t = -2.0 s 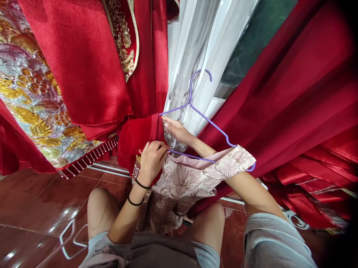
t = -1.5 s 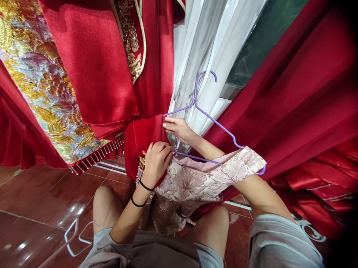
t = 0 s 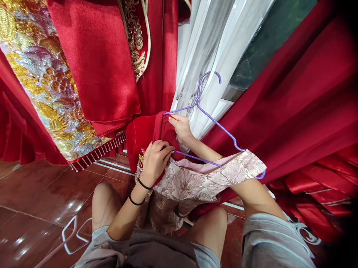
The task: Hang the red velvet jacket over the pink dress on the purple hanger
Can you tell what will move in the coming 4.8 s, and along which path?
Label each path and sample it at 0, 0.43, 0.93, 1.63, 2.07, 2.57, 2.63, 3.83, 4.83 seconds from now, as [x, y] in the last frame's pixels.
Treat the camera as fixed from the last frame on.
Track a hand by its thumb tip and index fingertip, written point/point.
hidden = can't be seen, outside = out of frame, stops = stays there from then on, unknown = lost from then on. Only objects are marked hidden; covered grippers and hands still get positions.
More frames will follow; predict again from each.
red velvet jacket: [149, 137] [158, 136] [157, 137] [152, 134] [154, 137] [161, 134] [161, 133] [157, 141] [167, 141]
pink floral dress: [187, 188] [181, 184] [181, 184] [181, 184] [181, 184] [181, 184] [181, 184] [186, 180] [198, 189]
purple hanger: [199, 128] [197, 129] [195, 127] [198, 124] [198, 125] [197, 124] [197, 124] [192, 118] [196, 110]
left hand: [171, 150]/[174, 148] [159, 134]/[157, 125] [153, 126]/[156, 124] [166, 135]/[167, 127] [165, 136]/[167, 133] [166, 141]/[175, 142] [166, 141]/[175, 143] [210, 144]/[214, 139] [205, 139]/[204, 136]
right hand: [168, 118]/[165, 118] [173, 109]/[170, 106] [174, 112]/[171, 109] [178, 144]/[173, 137] [181, 152]/[182, 149] unknown

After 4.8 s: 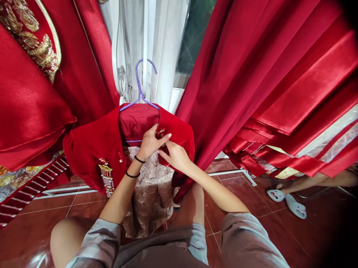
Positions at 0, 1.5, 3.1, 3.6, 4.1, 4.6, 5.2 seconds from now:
red velvet jacket: [126, 145] [132, 141] [134, 146] [145, 147] [142, 146] stops
left hand: [164, 132]/[163, 128] [158, 141]/[158, 148] [154, 143]/[159, 141] [120, 148]/[114, 141] [140, 141]/[138, 138] [137, 141]/[136, 147] [136, 134]/[142, 138]
right hand: [162, 147]/[161, 140] [193, 132]/[197, 123] [152, 136]/[149, 139] [154, 139]/[160, 128] [148, 143]/[148, 130] [156, 143]/[158, 137] [150, 148]/[146, 142]

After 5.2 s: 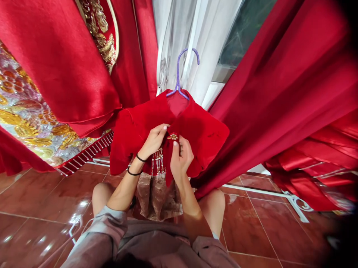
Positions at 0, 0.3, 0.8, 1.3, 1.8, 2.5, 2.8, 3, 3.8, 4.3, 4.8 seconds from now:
left hand: [166, 125]/[171, 130] [172, 135]/[169, 131] [162, 126]/[161, 123] [124, 121]/[120, 110] [126, 130]/[114, 119] [125, 133]/[115, 123] [112, 118]/[112, 122] [113, 116]/[112, 123] [124, 129]/[118, 126] [162, 143]/[160, 141] [159, 126]/[165, 136]
right hand: [177, 141]/[175, 134] [171, 149]/[174, 136] [229, 142]/[227, 140] [226, 143]/[229, 138] [162, 140]/[171, 130] [155, 129]/[162, 121] [158, 135]/[158, 133] [162, 132]/[161, 131] [175, 149]/[180, 143] [189, 150]/[191, 145] [170, 147]/[169, 136]

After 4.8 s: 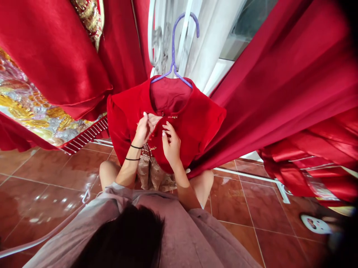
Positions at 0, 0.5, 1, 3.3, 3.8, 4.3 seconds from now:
pink floral dress: [156, 175] [156, 175] [156, 175] [156, 175] [156, 175] [155, 165]
purple hanger: [173, 71] [173, 71] [173, 71] [173, 71] [173, 71] [172, 78]
left hand: [153, 111]/[160, 122] [149, 123]/[151, 122] [148, 121]/[149, 120] unknown
right hand: [165, 133]/[164, 122] [194, 150]/[193, 148] [194, 156]/[192, 156] unknown

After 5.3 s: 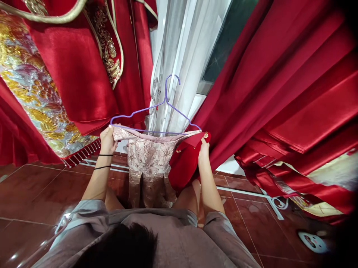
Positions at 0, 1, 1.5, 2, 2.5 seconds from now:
red velvet jacket: hidden [191, 158] [212, 126] [283, 35] outside
pink floral dress: [150, 160] [150, 162] [161, 152] [173, 130] [179, 55]
purple hanger: [165, 114] [156, 111] [147, 91] [151, 33] outside
left hand: [112, 122]/[116, 127] [104, 109]/[105, 121] unknown

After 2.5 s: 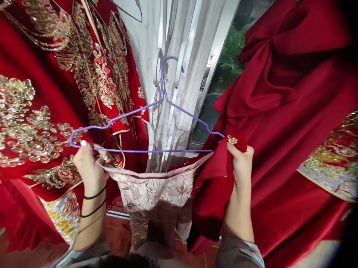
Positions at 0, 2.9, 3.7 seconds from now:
pink floral dress: [157, 197] [134, 220] [137, 220]
purple hanger: [162, 119] [172, 134] [172, 134]
left hand: [88, 141]/[100, 153] [94, 195]/[91, 190] [100, 189]/[97, 191]

